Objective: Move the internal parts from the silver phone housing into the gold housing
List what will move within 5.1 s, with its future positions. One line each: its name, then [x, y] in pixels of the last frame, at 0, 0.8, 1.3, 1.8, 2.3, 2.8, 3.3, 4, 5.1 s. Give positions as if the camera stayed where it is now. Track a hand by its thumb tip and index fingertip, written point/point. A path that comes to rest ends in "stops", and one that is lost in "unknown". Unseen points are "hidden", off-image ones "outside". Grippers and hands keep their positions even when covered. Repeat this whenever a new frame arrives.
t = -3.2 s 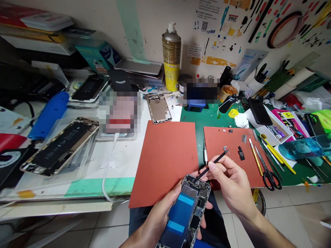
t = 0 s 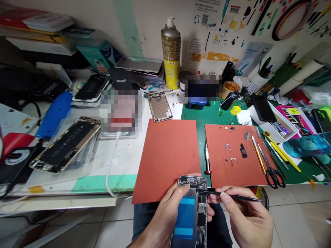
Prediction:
black spudger: [230, 196] [219, 176] [215, 172] [216, 173] [214, 173] [233, 189] [236, 194] [211, 214] [212, 208]
small black flex part with thin wire: hidden hidden hidden hidden hidden hidden [187, 189] [194, 192] [195, 193]
right hand: [222, 197]/[227, 194] [217, 176]/[217, 175] [213, 172]/[215, 172] [213, 173]/[215, 174] [214, 171]/[217, 172] [227, 191]/[231, 188] [235, 189]/[227, 192] [215, 201]/[202, 189] [210, 193]/[200, 189]

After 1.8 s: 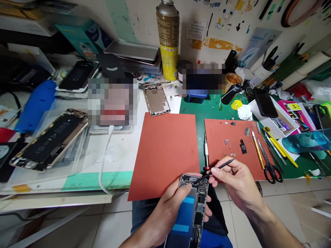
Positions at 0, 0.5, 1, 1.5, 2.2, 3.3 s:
black spudger: [215, 170] [214, 170] [233, 186] [236, 191] [209, 211] [211, 205]
small black flex part with thin wire: hidden hidden hidden [186, 185] [192, 189] [194, 190]
left hand: [196, 180]/[202, 180] [196, 179]/[202, 180] [191, 177]/[201, 176] [193, 178]/[198, 175] [193, 181]/[200, 173] [194, 182]/[201, 173]
right hand: [212, 170]/[215, 170] [214, 168]/[216, 168] [227, 188]/[231, 185] [235, 186]/[226, 188] [213, 198]/[201, 186] [209, 189]/[199, 186]

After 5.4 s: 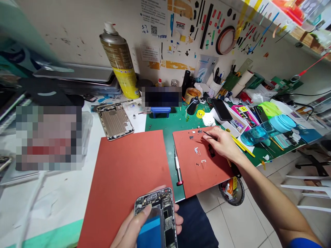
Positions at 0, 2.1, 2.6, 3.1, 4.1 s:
silver phone housing with blue adhesive strips: [156, 226] hidden hidden [154, 225] [150, 236]
black spudger: [211, 136] [190, 133] [229, 137] [232, 144] [229, 147]
right hand: [205, 136]/[208, 143] [190, 135]/[190, 141] [227, 140]/[223, 142] [237, 149]/[235, 149] [232, 152]/[233, 151]

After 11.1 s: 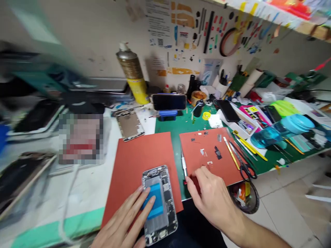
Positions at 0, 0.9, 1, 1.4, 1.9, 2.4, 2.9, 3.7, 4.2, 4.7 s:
silver phone housing with blue adhesive strips: [159, 203] [160, 207] [161, 207] [156, 208] [155, 208] [155, 208] [153, 209] [153, 210] [151, 211] [153, 202]
precision screwdriver with red cap: [184, 164] [180, 188] [173, 194] [150, 190] [148, 189] [147, 189] [146, 189] [148, 189] stops
left hand: [145, 226]/[155, 199] [147, 217]/[152, 193] [149, 218]/[152, 193] [144, 217]/[150, 196] [143, 217]/[149, 195] [136, 218]/[149, 195] [138, 216]/[149, 191] [141, 216]/[150, 192] [139, 219]/[147, 193] [137, 219]/[147, 194]
right hand: [191, 177]/[193, 184] [186, 193]/[184, 194] [172, 200]/[169, 206] [156, 220]/[151, 214] [153, 220]/[145, 213] [153, 220]/[145, 210] [151, 222]/[142, 209] [149, 228]/[141, 211] [144, 226]/[139, 210] [149, 211]/[141, 212]

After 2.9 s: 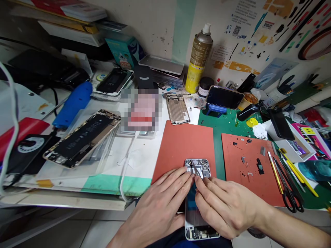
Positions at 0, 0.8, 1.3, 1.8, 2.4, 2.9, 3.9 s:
silver phone housing with blue adhesive strips: [198, 198] [197, 198] [197, 199] [196, 191] [195, 184] [196, 182] [197, 189]
precision screwdriver with red cap: [198, 177] [197, 178] [195, 181] [194, 179] [192, 173] [193, 173] [194, 174]
right hand: [206, 212]/[193, 195] [200, 217]/[190, 196] [194, 212]/[188, 194] [197, 199]/[187, 196] [189, 190]/[194, 193] [187, 192]/[196, 193] [198, 199]/[189, 200]

